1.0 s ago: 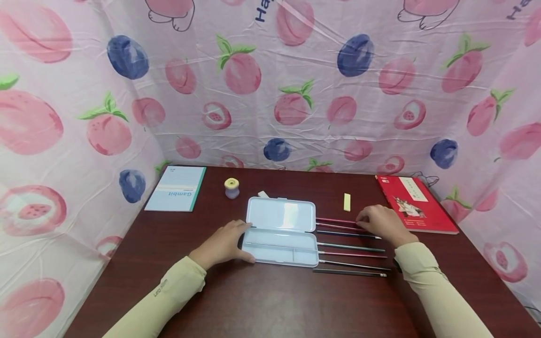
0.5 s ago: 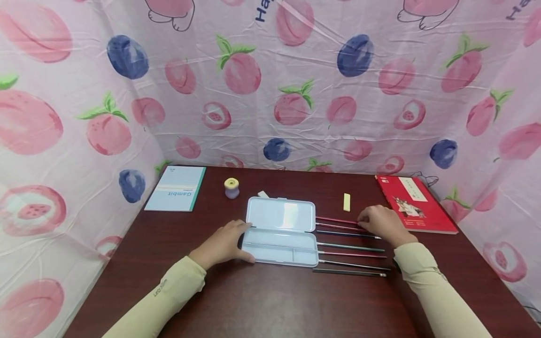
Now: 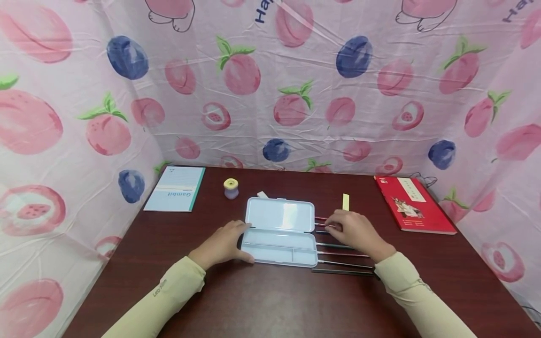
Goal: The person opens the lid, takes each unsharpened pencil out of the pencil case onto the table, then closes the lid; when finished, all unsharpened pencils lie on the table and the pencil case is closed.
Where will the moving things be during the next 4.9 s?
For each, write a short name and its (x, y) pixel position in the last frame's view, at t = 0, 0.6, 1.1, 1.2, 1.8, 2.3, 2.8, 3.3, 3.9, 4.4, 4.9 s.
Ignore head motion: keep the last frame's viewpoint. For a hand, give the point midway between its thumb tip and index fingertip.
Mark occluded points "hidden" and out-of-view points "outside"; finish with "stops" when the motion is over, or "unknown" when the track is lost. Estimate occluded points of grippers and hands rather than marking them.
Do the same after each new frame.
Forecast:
blue pencil with eraser: (279, 247) (279, 247) (279, 247) (279, 247) (282, 246) (284, 245) (284, 241) (305, 241) (328, 255) (338, 275) (343, 274)
right hand: (331, 230) (311, 250) (313, 254) (313, 253) (313, 251) (315, 251) (318, 246) (342, 249) (368, 265) (379, 278) (381, 279)

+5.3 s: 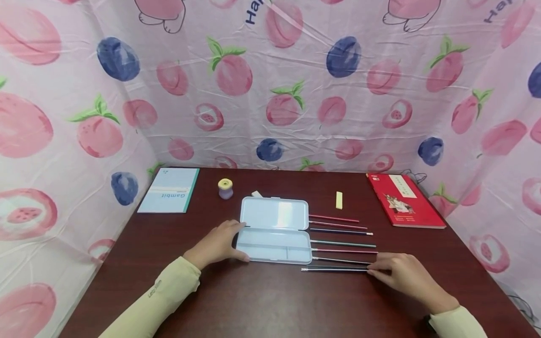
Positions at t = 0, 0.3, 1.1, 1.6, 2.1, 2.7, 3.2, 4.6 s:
light blue pencil case: (274, 230) (274, 230) (274, 230) (274, 230) (274, 230) (274, 230) (274, 234) (274, 242)
right hand: (373, 274) (373, 275) (374, 281) (349, 239) (315, 196) (306, 196) (304, 217) (299, 247)

